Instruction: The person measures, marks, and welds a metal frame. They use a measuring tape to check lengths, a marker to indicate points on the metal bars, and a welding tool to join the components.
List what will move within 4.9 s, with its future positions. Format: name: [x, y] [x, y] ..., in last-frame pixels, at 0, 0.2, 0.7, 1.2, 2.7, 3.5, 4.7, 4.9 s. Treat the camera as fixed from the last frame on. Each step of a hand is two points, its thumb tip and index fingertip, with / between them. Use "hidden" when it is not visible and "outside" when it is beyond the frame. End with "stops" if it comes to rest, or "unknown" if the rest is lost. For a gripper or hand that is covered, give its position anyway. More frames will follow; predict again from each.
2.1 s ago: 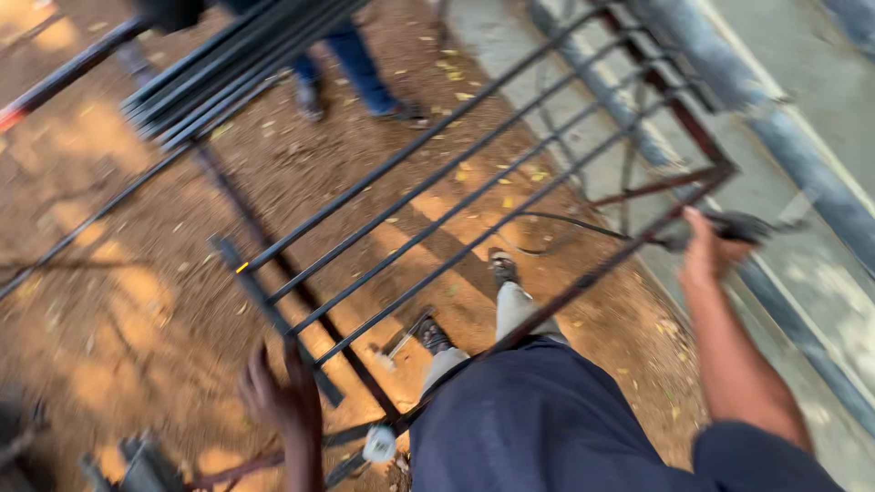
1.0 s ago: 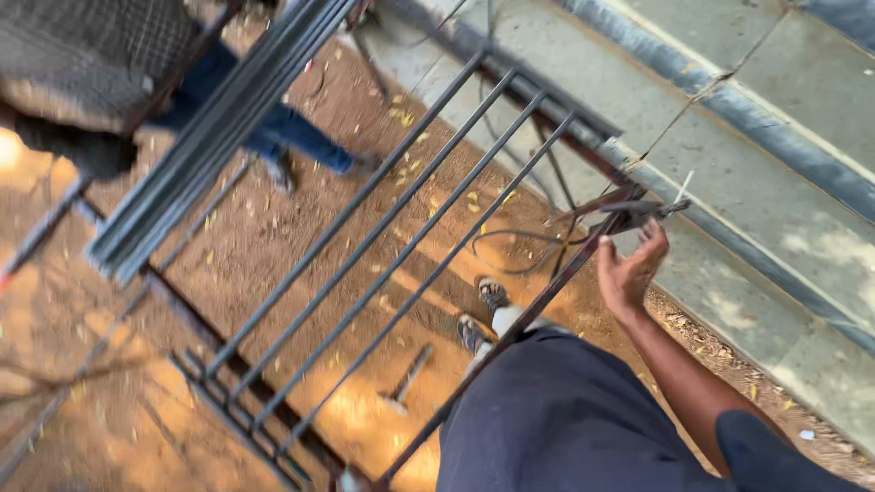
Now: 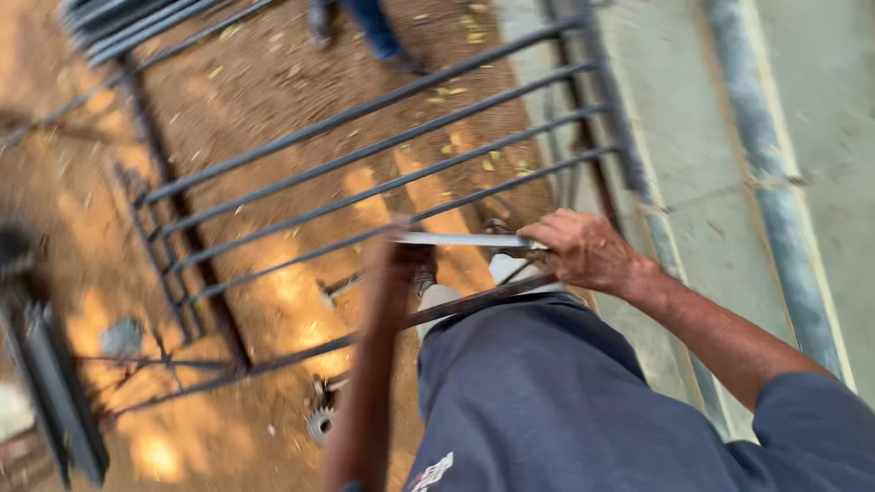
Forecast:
small tape measure: [533, 247] [637, 258] [618, 262] [584, 258] hidden [659, 279] [619, 279] [601, 286]
black welding electrode holder: [589, 259] [573, 259] [573, 259] [573, 259] [688, 305] [665, 247] [621, 232] [618, 228]
small white chalk marker: hidden hidden hidden hidden [453, 244] [472, 242] [488, 231] hidden
left hand: [396, 224]/[418, 227] [407, 174]/[422, 182] [561, 83]/[547, 98] [571, 88]/[559, 91] [470, 244]/[468, 244] [487, 241]/[483, 238] [509, 234]/[506, 230] [538, 240]/[527, 253]
right hand: [535, 256]/[526, 235] [612, 262]/[618, 240] [602, 258]/[615, 253] [569, 260]/[584, 255] [658, 308]/[678, 296] [633, 259]/[654, 241] [610, 258]/[629, 239] [620, 274]/[599, 277]

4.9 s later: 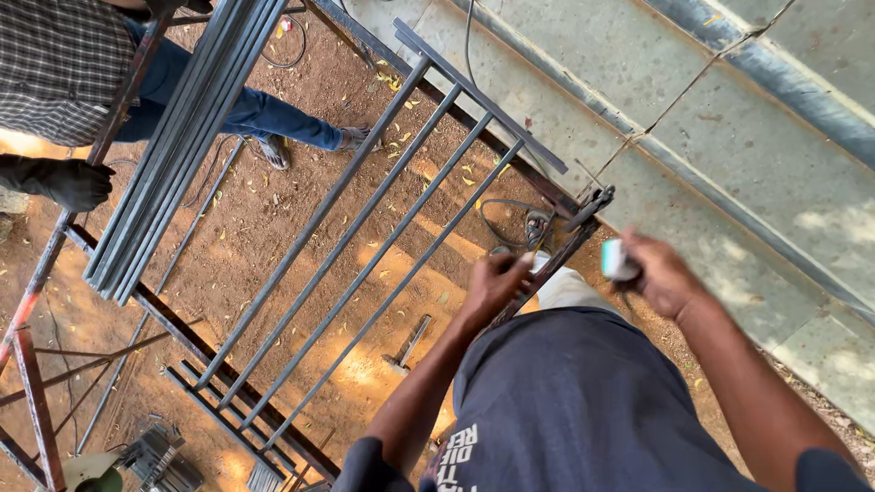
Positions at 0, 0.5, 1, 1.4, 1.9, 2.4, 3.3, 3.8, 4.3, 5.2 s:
small tape measure: [617, 260] [567, 264] [653, 266] [635, 257] [638, 269] [632, 266] [649, 229] [659, 209] [552, 150] [388, 61]
black welding electrode holder: [589, 208] [589, 208] [589, 208] [589, 208] [589, 208] [589, 208] [598, 215] [666, 165] [537, 112] [353, 36]
small white chalk marker: hidden hidden hidden hidden hidden hidden [504, 280] [488, 289] [453, 318] [465, 349]
left hand: [528, 259]/[529, 272] [551, 244]/[542, 264] [506, 123]/[502, 130] [502, 127]/[500, 130] [504, 126]/[505, 127] [511, 128]/[510, 129] [520, 270]/[518, 264] [499, 277]/[499, 267] [462, 305]/[460, 303] [466, 333]/[464, 332]
right hand: [629, 232]/[613, 245] [560, 275]/[562, 247] [641, 273]/[646, 260] [620, 258]/[626, 247] [621, 271]/[629, 258] [614, 269]/[624, 256] [565, 239]/[606, 218] [631, 186]/[651, 167] outside [353, 71]/[375, 25]

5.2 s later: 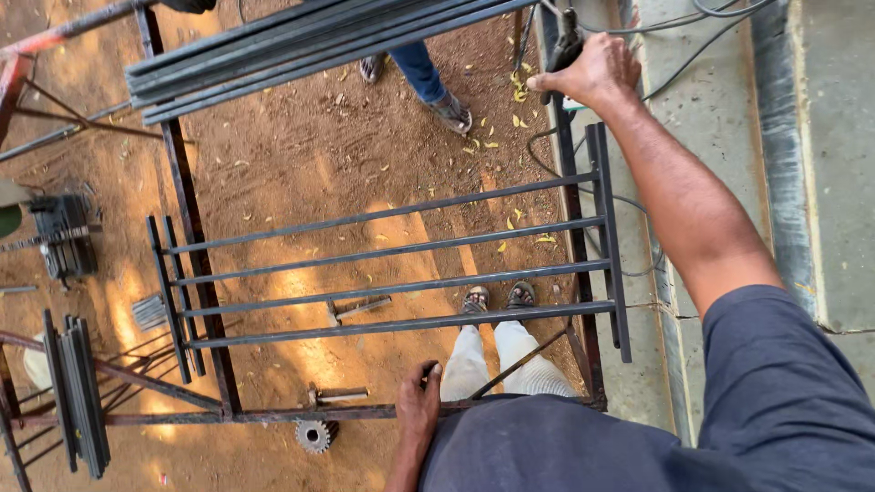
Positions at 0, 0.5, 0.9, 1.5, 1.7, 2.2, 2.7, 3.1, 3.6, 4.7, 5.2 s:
small tape measure: [571, 104] [687, 136] [630, 344] [667, 431] [678, 445] [661, 439] [660, 442] [659, 442] [658, 442] [658, 455] [581, 386]
black welding electrode holder: [562, 52] [581, 83] [581, 83] [581, 83] [581, 83] [581, 83] [581, 83] [581, 83] [581, 83] [581, 83] hidden
small white chalk marker: [425, 380] [442, 347] hidden hidden hidden hidden hidden hidden hidden hidden hidden
left hand: [436, 370]/[434, 364] [459, 338]/[456, 333] [602, 328]/[590, 335] [634, 292]/[616, 307] [639, 271]/[620, 265] [649, 269]/[636, 262] [655, 268]/[640, 265] [651, 267]/[639, 262] [650, 266]/[641, 262] [636, 275]/[623, 273] [495, 334]/[505, 340]
right hand: [536, 86]/[589, 63] [685, 91]/[679, 90] [611, 355]/[634, 332] [655, 432]/[669, 412] [667, 442]/[680, 431] [653, 429]/[663, 424] [650, 429]/[665, 425] [648, 431]/[662, 426] [648, 431]/[661, 426] [647, 444]/[657, 439] [567, 391]/[567, 371]

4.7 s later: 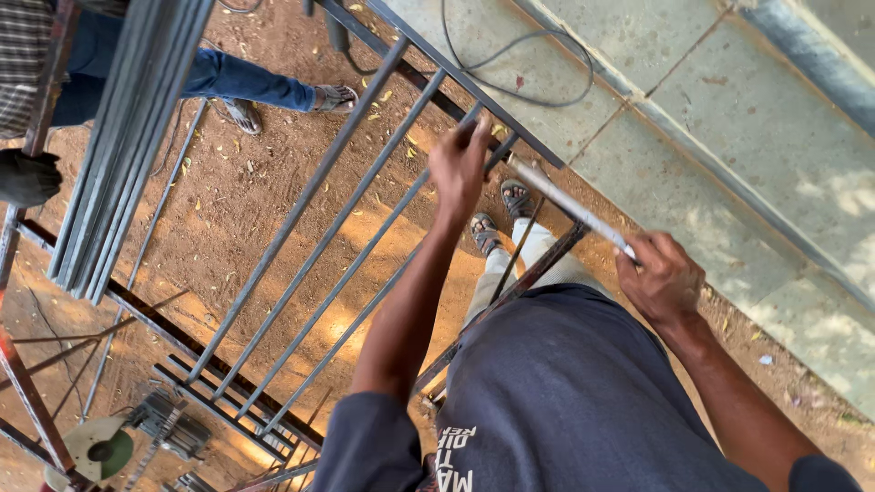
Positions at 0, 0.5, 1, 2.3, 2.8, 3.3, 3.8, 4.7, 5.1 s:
small tape measure: [633, 254] [524, 252] [459, 229] [562, 140] [553, 140] [558, 138] [562, 140] stops
left hand: [481, 128]/[482, 134] [435, 268]/[452, 265] [293, 419]/[299, 414] [460, 174]/[455, 170] [492, 159]/[483, 151] [497, 161]/[490, 155] [501, 162]/[492, 154] [467, 191]/[456, 183] [459, 267]/[471, 270]
right hand: [618, 253]/[624, 242] [516, 265]/[504, 250] [476, 210]/[468, 205] [563, 152]/[548, 144] [554, 147]/[542, 140] [556, 147]/[545, 141] [563, 148]/[553, 140] [570, 147]/[560, 142] [559, 151]/[550, 144]

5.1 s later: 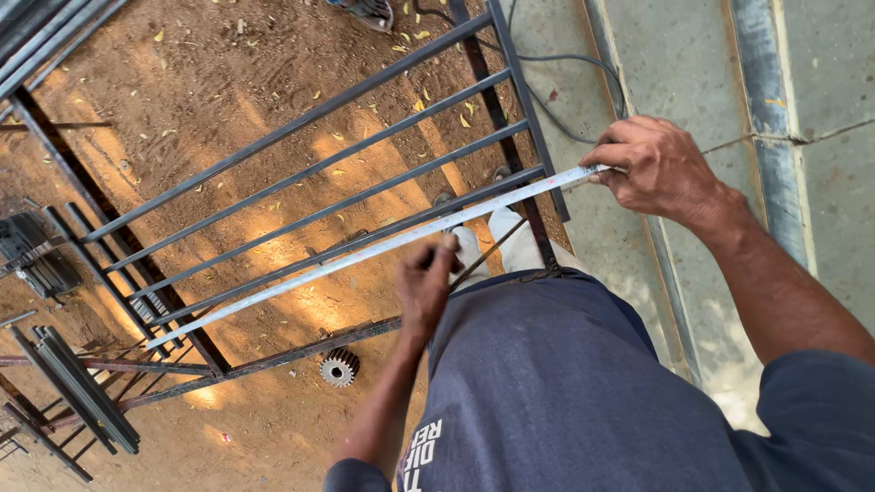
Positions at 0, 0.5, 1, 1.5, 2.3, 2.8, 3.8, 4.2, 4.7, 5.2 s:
small tape measure: [604, 169] [467, 234] [435, 248] [403, 261] [423, 217] [457, 44] hidden hidden hidden hidden
black welding electrode holder: hidden outside outside outside outside outside [643, 243] [561, 211] [562, 208] [570, 206]
left hand: [453, 240]/[459, 247] [490, 271]/[483, 271] [433, 261]/[454, 242] [403, 247]/[396, 232] [450, 196]/[440, 202] [486, 40]/[472, 21] outside [547, 13]/outside outside outside
right hand: [591, 180]/[587, 170] [467, 238]/[460, 226] [449, 253]/[421, 237] [481, 168]/[466, 140] outside outside [604, 255]/[637, 225] [546, 225]/[574, 202] [545, 217]/[570, 195] [552, 211]/[578, 187]

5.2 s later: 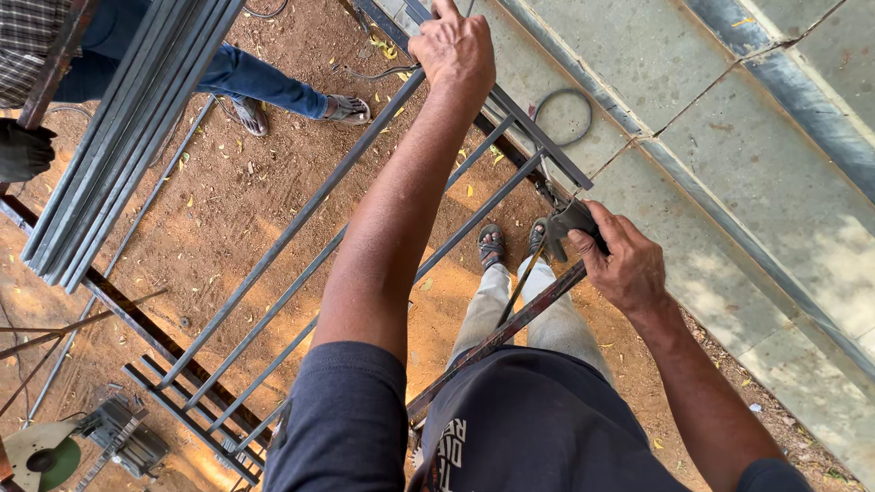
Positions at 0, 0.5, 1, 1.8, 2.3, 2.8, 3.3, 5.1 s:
black welding electrode holder: [571, 225] [572, 220] [575, 220] [569, 216] [565, 218] [567, 220] [622, 203] hidden
left hand: [466, 62]/[457, 33] [465, 65]/[458, 37] [469, 68]/[459, 38] [464, 61]/[458, 41] [464, 56]/[457, 35] [466, 58]/[457, 35] [467, 69]/[456, 41] [495, 76]/[483, 41]
right hand: [570, 235]/[585, 202] [569, 232]/[584, 198] [571, 230]/[588, 196] [566, 227]/[581, 195] [565, 228]/[577, 195] [566, 230]/[579, 197] [620, 214]/[642, 189] unknown

